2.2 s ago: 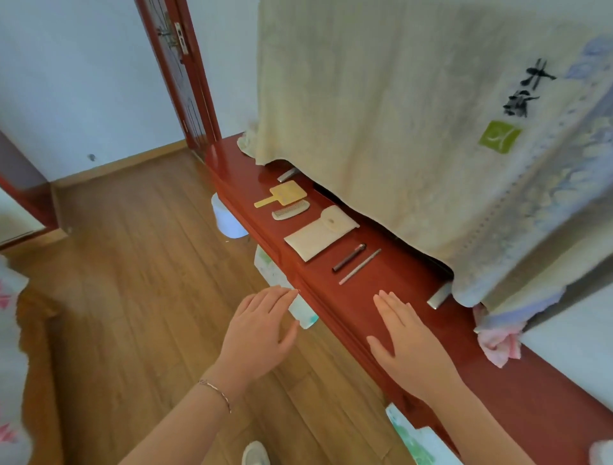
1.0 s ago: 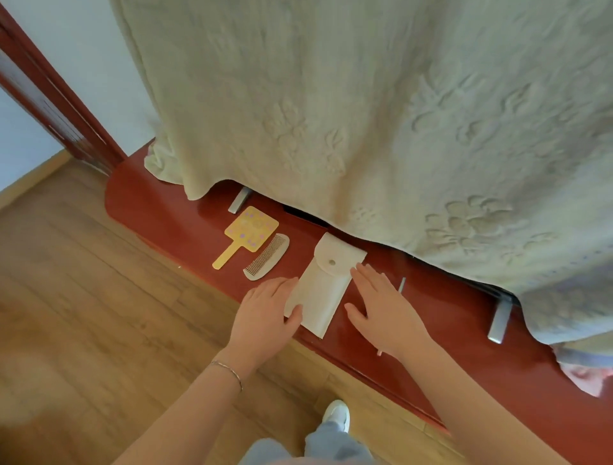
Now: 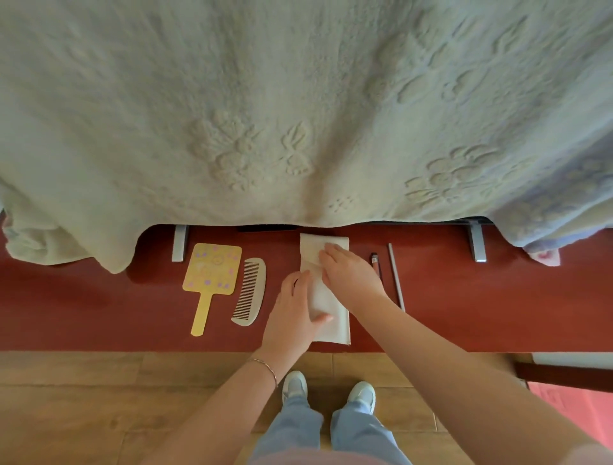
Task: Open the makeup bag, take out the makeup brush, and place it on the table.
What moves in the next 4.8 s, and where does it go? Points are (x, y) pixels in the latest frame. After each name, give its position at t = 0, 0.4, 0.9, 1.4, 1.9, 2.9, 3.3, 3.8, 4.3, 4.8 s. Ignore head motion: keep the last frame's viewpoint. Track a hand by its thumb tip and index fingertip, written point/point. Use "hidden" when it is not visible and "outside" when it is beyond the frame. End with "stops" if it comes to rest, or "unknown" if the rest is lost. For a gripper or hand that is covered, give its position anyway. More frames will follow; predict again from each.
cream makeup brush pouch: (324, 290) (325, 284) (352, 316) (362, 321) (356, 325) (333, 320) (338, 326) (349, 318) (377, 328) (352, 318)
slim makeup brush in clear sleeve: hidden hidden hidden hidden hidden (481, 288) (450, 301) (445, 292) stops
wider angled makeup brush in clear sleeve: hidden hidden hidden hidden hidden (383, 282) (381, 280) (397, 271) (451, 294) (506, 276)
left hand: (335, 309)/(308, 264) (329, 285)/(319, 267) (342, 338)/(350, 306) (353, 336)/(359, 307) (350, 345)/(353, 314) (339, 354)/(325, 314) (341, 349)/(330, 321) (352, 340)/(343, 316) (377, 350)/(370, 318) (348, 343)/(340, 312)
right hand: (332, 291)/(328, 270) (340, 257)/(335, 254) (437, 229)/(428, 220) (385, 284)/(407, 276) (399, 268)/(399, 273) (492, 223)/(487, 227) (429, 240)/(423, 242) (433, 239)/(424, 230) (403, 274)/(407, 270) (506, 225)/(511, 225)

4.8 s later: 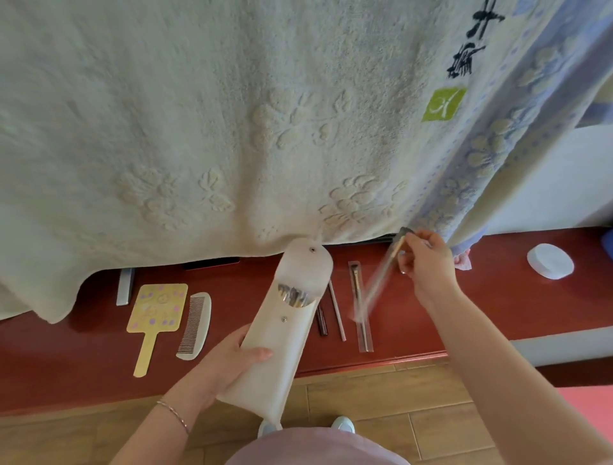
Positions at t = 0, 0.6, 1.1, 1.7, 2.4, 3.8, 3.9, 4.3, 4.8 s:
cream makeup brush pouch: (280, 333) (277, 339) (292, 330) (275, 340) (261, 342) (255, 310) (253, 309) (246, 310) (246, 310)
wider angled makeup brush in clear sleeve: (381, 274) (387, 302) (373, 304) stops
dark makeup pen: (321, 319) (321, 319) (321, 319) (321, 319) (321, 319) (312, 300) (309, 302) (288, 307) (289, 302)
short dark pen cap: (313, 284) (313, 284) (313, 284) (313, 284) (313, 284) (310, 281) (305, 283) (287, 275) (281, 272)
left hand: (275, 355)/(275, 332) (278, 362)/(275, 341) (293, 350)/(290, 329) (273, 321)/(283, 309) (265, 304)/(269, 309) (281, 331)/(279, 308) (277, 333)/(276, 309) (277, 284)/(287, 280) (282, 267)/(294, 269)
right hand: (407, 237)/(409, 237) (376, 264)/(375, 263) (339, 259)/(341, 251) (303, 302)/(286, 295) (282, 326)/(262, 303) (313, 306)/(326, 304) (312, 306)/(325, 307) (292, 310)/(291, 320) (296, 321)/(286, 333)

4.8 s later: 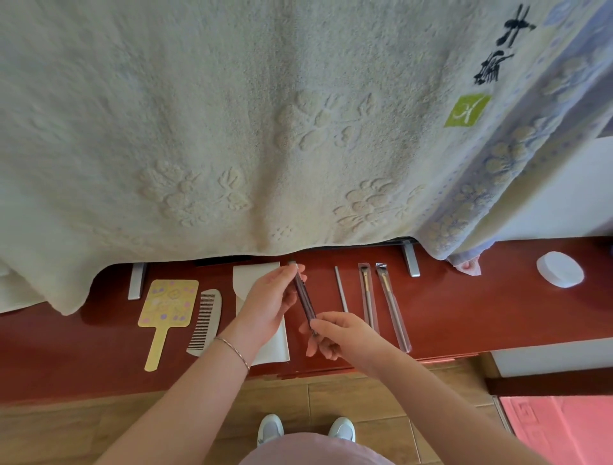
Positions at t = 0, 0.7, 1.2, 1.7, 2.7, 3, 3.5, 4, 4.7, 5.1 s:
dark makeup pen: (306, 302) (313, 309) (296, 311) (302, 319) (311, 305) stops
short dark pen cap: (295, 271) (333, 285) (372, 252) (328, 280) (305, 274) stops
thin silver makeup pencil: (343, 299) (343, 299) (343, 299) (343, 299) (343, 299) (344, 294) (346, 294) (355, 300) (333, 327) (333, 318)
small silver pencil cap: (337, 272) (337, 272) (337, 272) hidden hidden (337, 272) (352, 264) (371, 268) (351, 267) (334, 265)
left hand: (296, 267)/(307, 269) (313, 302)/(320, 307) (290, 314)/(293, 320) (301, 321)/(295, 317) (316, 316)/(315, 294) (317, 314)/(318, 292) (343, 290)/(346, 301) (347, 300)/(355, 314) (341, 312)/(336, 302) (340, 302)/(337, 303)
right hand: (309, 321)/(299, 332) (335, 277)/(329, 287) (373, 243)/(367, 254) (328, 274)/(329, 270) (335, 262)/(342, 264) (336, 278)/(348, 278) (346, 278)/(345, 290) (362, 272)/(359, 281) (344, 270)/(352, 280) (325, 269)/(343, 275)

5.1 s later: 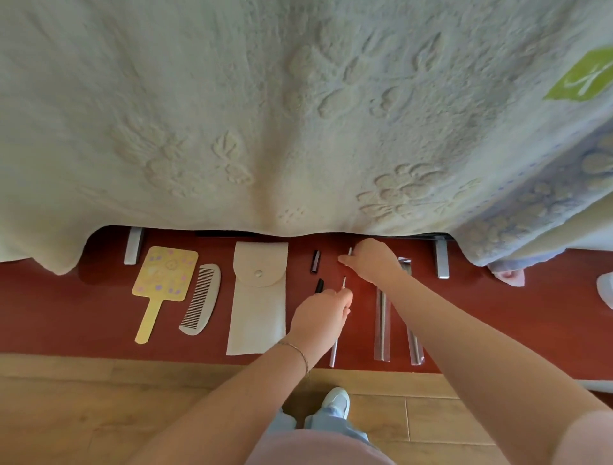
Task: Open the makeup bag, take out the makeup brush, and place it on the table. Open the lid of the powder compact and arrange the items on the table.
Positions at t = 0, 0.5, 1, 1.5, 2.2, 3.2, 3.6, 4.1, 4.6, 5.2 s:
thin silver makeup pencil: (338, 321) (337, 316) (341, 307) stops
round white powder compact: (607, 290) (607, 290) (607, 290) (607, 290) (607, 290) (607, 290) (607, 290) outside outside (607, 281)
left hand: (350, 299)/(346, 299) (347, 307)/(346, 299) (347, 340)/(348, 324) (438, 351)/(441, 321) (592, 427)/(576, 381) (606, 302)/(602, 270) (609, 316)/(593, 282) (612, 292)/(594, 281) outside (608, 260)/outside
right hand: (339, 256)/(358, 266) (339, 249)/(356, 265) (373, 292)/(385, 299) (500, 385)/(508, 370) outside outside outside outside outside outside

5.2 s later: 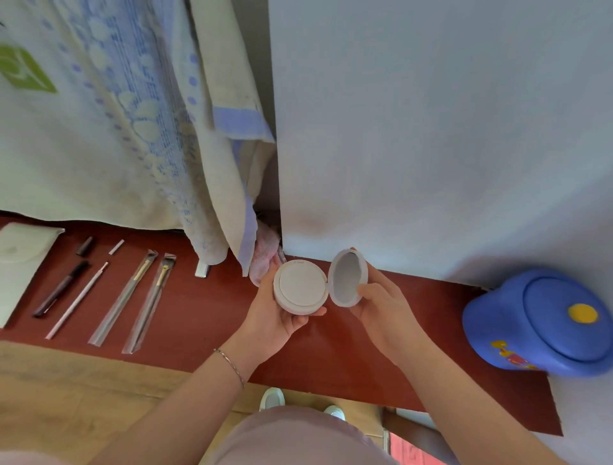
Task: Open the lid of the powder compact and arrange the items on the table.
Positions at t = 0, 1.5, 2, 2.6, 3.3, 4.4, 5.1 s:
slim makeup brush in clear sleeve: (124, 297) (124, 297) (124, 297) (124, 297) (124, 297) (122, 291) (105, 298)
wider angled makeup brush in clear sleeve: (149, 303) (149, 303) (149, 303) (149, 303) (149, 303) (149, 303) (138, 290)
thin silver makeup pencil: (77, 300) (77, 300) (77, 300) (77, 300) (77, 300) (101, 298) (119, 298)
round white powder compact: (302, 287) (186, 315) stops
left hand: (283, 263)/(315, 272) (156, 328)/(172, 320) (130, 351)/(108, 326) (71, 410)/(32, 386) (1, 307)/(17, 277) (64, 334)/(87, 319) (81, 341)/(97, 324)
right hand: (348, 287)/(340, 256) (219, 292)/(212, 272) (176, 359)/(163, 308) (114, 399)/(88, 349) (36, 304)/(60, 261) (103, 325)/(118, 285) (125, 322)/(139, 287)

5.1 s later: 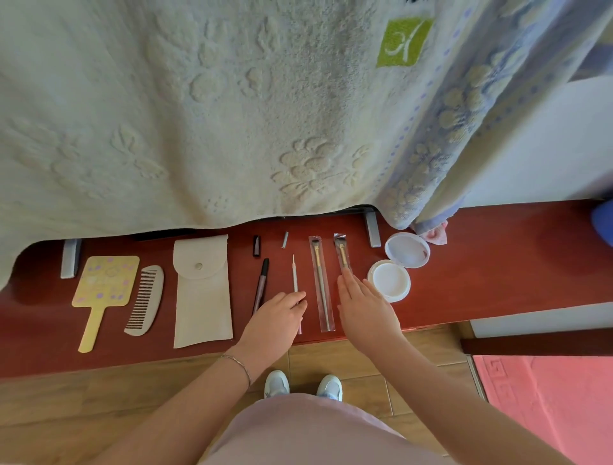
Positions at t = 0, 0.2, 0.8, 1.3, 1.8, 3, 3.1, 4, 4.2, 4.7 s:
cream makeup brush pouch: (202, 290) (202, 290) (202, 290) (202, 290) (202, 290) (202, 290) (202, 290) (202, 290) (202, 290) (215, 286)
short dark pen cap: (257, 245) (257, 245) (257, 245) (257, 245) (257, 245) (257, 245) (257, 245) (269, 248) (267, 249) hidden
round white powder compact: (389, 281) (389, 281) (389, 281) (386, 279) (384, 274) (356, 251) stops
left hand: (292, 333)/(301, 314) (291, 334)/(302, 315) (285, 337)/(301, 312) (286, 337)/(304, 311) (308, 348)/(313, 317) (306, 349)/(306, 317) (307, 343)/(304, 314) (279, 318)/(276, 294) (267, 311)/(263, 290) (234, 318)/(225, 286)
right hand: (341, 302)/(337, 268) (342, 310)/(338, 273) (352, 299)/(355, 278) (372, 293)/(391, 263) (350, 280)/(354, 256) (304, 240)/(285, 237) (307, 243)/(285, 236) (274, 243)/(256, 246) (276, 242)/(256, 240) (265, 255)/(248, 249)

